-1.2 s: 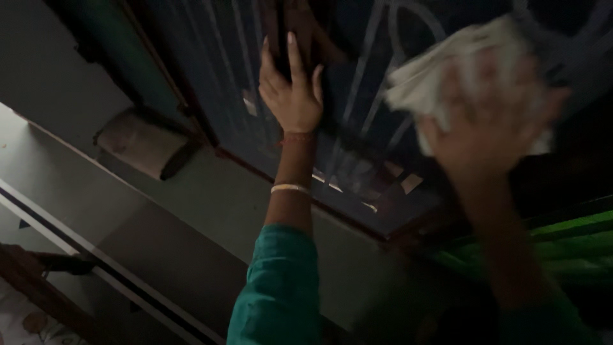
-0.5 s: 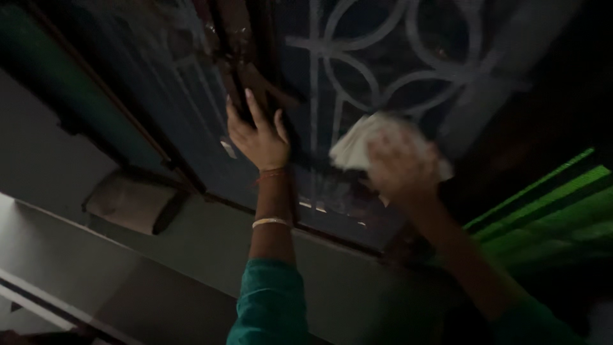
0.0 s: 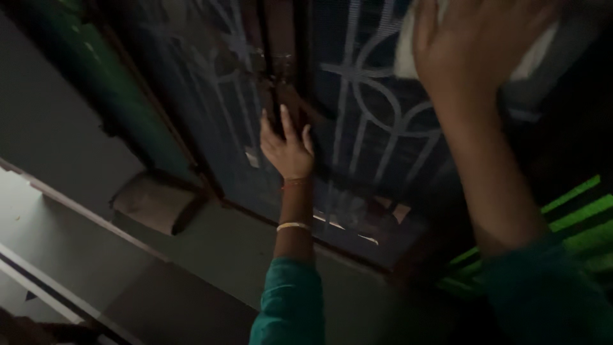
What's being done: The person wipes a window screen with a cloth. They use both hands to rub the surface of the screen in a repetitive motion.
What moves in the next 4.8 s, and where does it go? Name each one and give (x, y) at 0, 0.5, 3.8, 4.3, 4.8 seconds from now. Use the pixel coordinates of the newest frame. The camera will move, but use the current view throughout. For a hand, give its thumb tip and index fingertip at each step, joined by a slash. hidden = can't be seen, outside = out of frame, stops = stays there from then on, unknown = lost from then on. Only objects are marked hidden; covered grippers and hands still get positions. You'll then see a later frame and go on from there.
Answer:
white cloth: (387, 111) (356, 29) hidden hidden outside
left hand: (307, 123)/(282, 107) (305, 122)/(278, 106) (313, 35)/(266, 8) (312, 37)/(261, 10) (314, 44)/(266, 13)

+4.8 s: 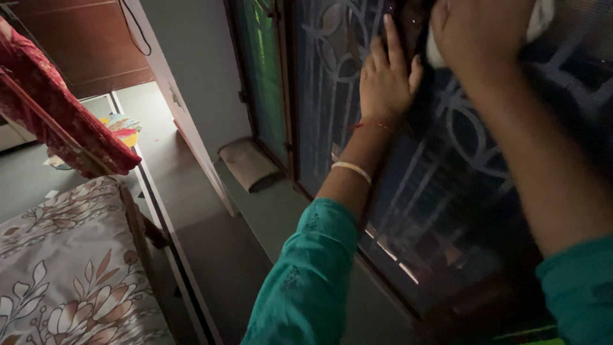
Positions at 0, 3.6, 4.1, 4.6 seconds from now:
white cloth: (488, 24) outside (593, 13) outside
left hand: (418, 57)/(385, 21) (408, 55)/(370, 29) stops
right hand: (448, 13)/(463, 5) outside unknown

